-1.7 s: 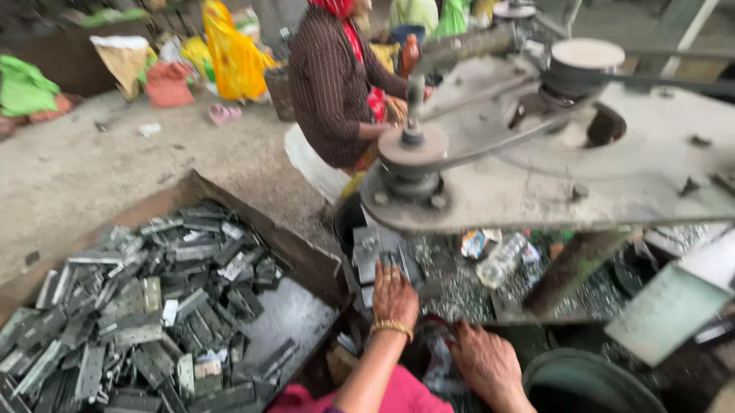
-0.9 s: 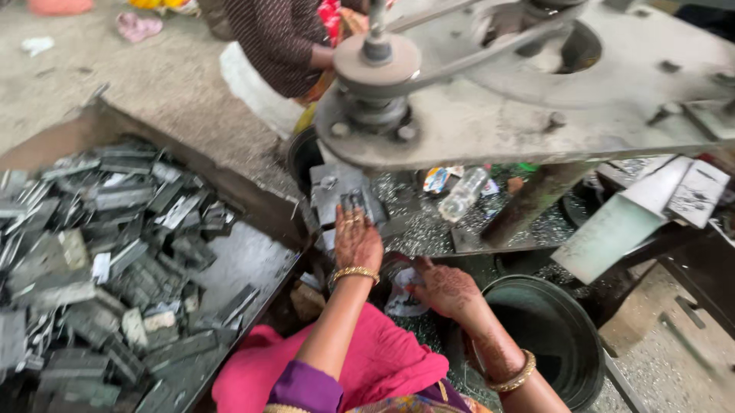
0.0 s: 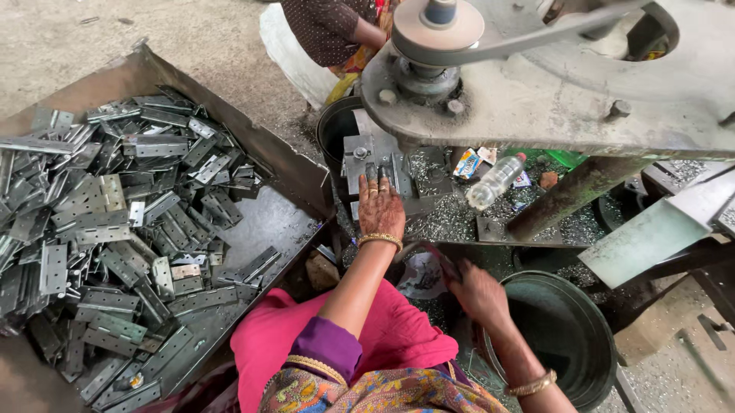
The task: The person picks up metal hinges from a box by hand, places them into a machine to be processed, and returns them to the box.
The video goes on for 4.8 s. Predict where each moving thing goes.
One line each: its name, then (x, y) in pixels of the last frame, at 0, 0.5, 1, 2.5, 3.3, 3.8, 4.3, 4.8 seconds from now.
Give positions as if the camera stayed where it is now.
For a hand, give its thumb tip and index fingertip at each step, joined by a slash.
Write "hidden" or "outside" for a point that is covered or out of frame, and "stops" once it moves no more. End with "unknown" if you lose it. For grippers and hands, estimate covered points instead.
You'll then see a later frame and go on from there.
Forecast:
dark red machine lever: (443, 262) (441, 273) (437, 277) (380, 261) (411, 346) (411, 346) (419, 256) (422, 256)
steel hinge: (378, 173) (379, 158) (377, 156) hidden hidden hidden hidden hidden
handful of steel hinges: hidden hidden hidden (295, 264) (384, 312) (392, 199) (383, 175) (379, 171)
left hand: (394, 197)/(388, 185) (391, 182)/(382, 173) (392, 176)/(386, 162) (292, 274)/(280, 261) (381, 309)/(380, 288) (385, 200)/(374, 186) (399, 211)/(392, 203) (397, 205)/(389, 196)
right hand: (449, 286)/(462, 272) (445, 291)/(458, 285) (448, 297)/(460, 288) (452, 259)/(461, 232) (394, 322)/(388, 293) (441, 241)/(447, 215) (445, 266)/(451, 250) (446, 270)/(459, 260)

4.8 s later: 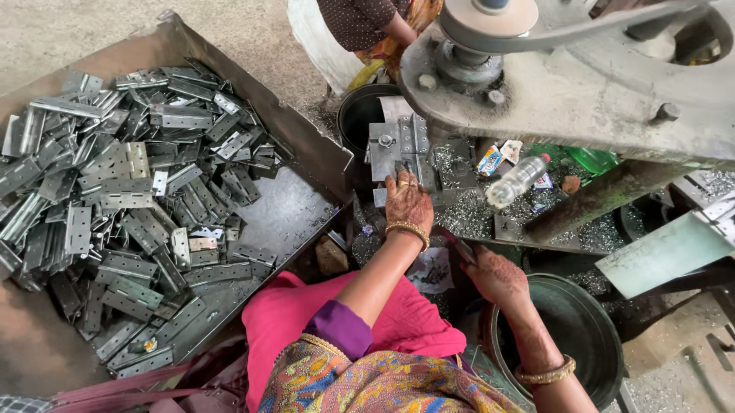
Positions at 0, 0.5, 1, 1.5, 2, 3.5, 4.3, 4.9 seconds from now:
dark red machine lever: (459, 247) (459, 262) (457, 269) (455, 285) (412, 304) (456, 261) (450, 273) (431, 291)
handful of steel hinges: (409, 163) (408, 159) (403, 149) (408, 153) (448, 190) (406, 169) (400, 164) hidden
left hand: (424, 198)/(416, 189) (422, 184)/(414, 171) (419, 181)/(413, 167) (426, 170)/(416, 159) (457, 210)/(460, 195) (421, 196)/(416, 183) (414, 188)/(410, 174) (372, 223)/(366, 206)
right hand: (465, 269)/(479, 261) (464, 279)/(479, 273) (471, 288)/(483, 277) (469, 295)/(482, 283) (487, 227)/(498, 221) (469, 275)/(485, 276) (468, 283)/(480, 275) (496, 262)/(508, 250)

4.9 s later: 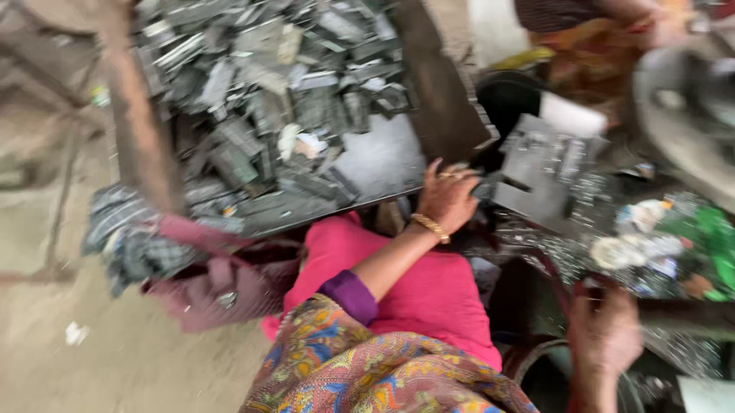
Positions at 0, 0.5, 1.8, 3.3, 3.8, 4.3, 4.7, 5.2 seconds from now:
dark red machine lever: (555, 279) (543, 255) (532, 275) (530, 282) (535, 280) (547, 264) (543, 255) (536, 273)
handful of steel hinges: hidden (310, 184) (538, 167) (541, 136) (536, 134) (528, 179) (528, 176) (532, 167)
left hand: (466, 197)/(469, 177) (312, 192)/(309, 187) (535, 189)/(531, 173) (536, 176)/(535, 160) (536, 173)/(535, 156) (562, 196)/(564, 186) (524, 204)/(519, 193) (525, 198)/(519, 192)
right hand: (575, 293)/(593, 288) (569, 257)/(580, 254) (526, 292)/(551, 276) (523, 296)/(538, 301) (530, 295)/(547, 297) (541, 266)/(558, 261) (534, 270)/(556, 264) (529, 285)/(546, 288)

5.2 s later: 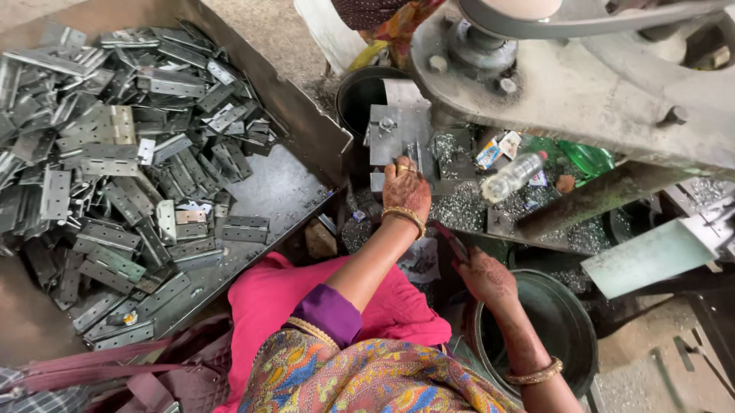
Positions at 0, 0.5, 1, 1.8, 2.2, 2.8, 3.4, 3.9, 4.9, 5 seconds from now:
dark red machine lever: (456, 247) (458, 246) (456, 262) (459, 243) (442, 226) (462, 226) (466, 224) (450, 209) (454, 235) (454, 236)
handful of steel hinges: (411, 158) (415, 151) (410, 132) hidden hidden hidden hidden hidden hidden hidden
handful of steel hinges: (245, 228) (245, 228) (245, 228) (245, 228) (245, 232) (267, 245) (280, 225) (356, 152) (414, 151) (413, 145)
left hand: (416, 188)/(411, 183) (421, 178)/(415, 172) (419, 165)/(414, 151) (349, 196)/(345, 181) (240, 229)/(239, 224) (276, 242)/(263, 215) (272, 233)/(268, 218) (360, 176)/(361, 170) (419, 178)/(413, 171) (416, 168)/(413, 163)
right hand: (454, 261)/(470, 256) (459, 268)/(473, 265) (457, 274)/(475, 263) (471, 252)/(488, 238) (462, 226)/(472, 223) (485, 228)/(491, 227) (488, 234)/(501, 220) (461, 212)/(476, 207) (459, 258)/(474, 253) (460, 259)/(475, 252)

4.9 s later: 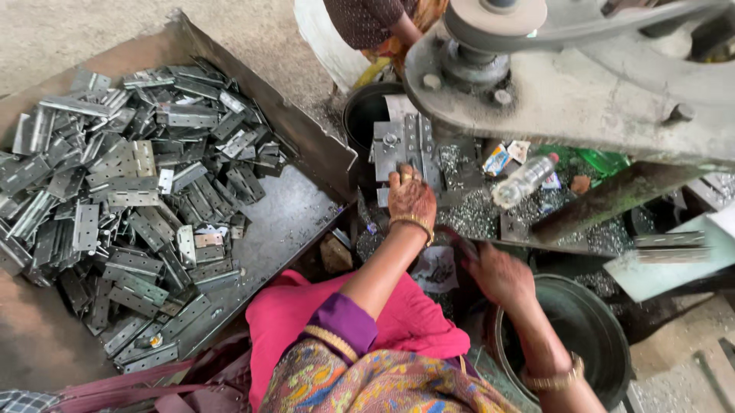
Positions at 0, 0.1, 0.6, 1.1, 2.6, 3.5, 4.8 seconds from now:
dark red machine lever: (462, 243) (461, 244) (464, 247) (466, 254) (468, 255) (466, 260) (464, 261)
handful of steel hinges: (413, 164) (412, 158) (413, 148) (410, 130) (415, 165) (413, 154) (389, 150)
left hand: (422, 190)/(415, 183) (418, 180)/(415, 175) (424, 176)/(415, 161) (421, 164)/(414, 150) (427, 183)/(422, 177) (424, 176)/(419, 164) (399, 158)/(399, 138)
right hand: (467, 266)/(483, 260) (468, 267)/(484, 259) (470, 270)/(486, 259) (469, 269)/(486, 262) (467, 267)/(483, 258) (462, 278)/(477, 273) (471, 283)/(482, 277)

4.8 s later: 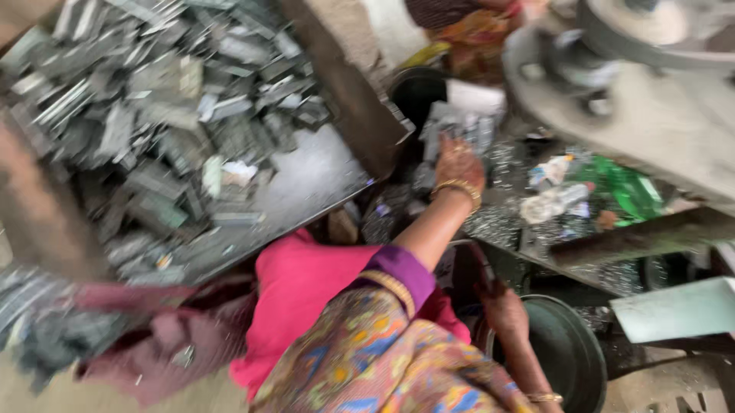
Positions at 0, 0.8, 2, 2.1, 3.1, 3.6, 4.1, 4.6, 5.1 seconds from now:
dark red machine lever: (480, 265) (522, 220) (500, 216) (501, 217) (503, 217) (520, 234) (517, 233) (527, 239) (527, 239)
handful of steel hinges: hidden hidden hidden hidden hidden (322, 192) (316, 194) (419, 220) (433, 246)
left hand: (466, 142)/(472, 122) (304, 197)/(276, 176) (278, 214)/(252, 199) (269, 209)/(247, 199) (296, 192)/(295, 183) (316, 195)/(316, 189) (310, 198)/(303, 188) (415, 223)/(420, 194) (424, 234)/(427, 206)
right hand: (480, 287)/(491, 285) (488, 251)/(504, 249) (525, 227)/(531, 229) (528, 226)/(534, 228) (544, 227)/(551, 228) (542, 238)/(554, 235) (542, 239)/(553, 231) (427, 262)/(441, 223) (451, 259)/(443, 238)

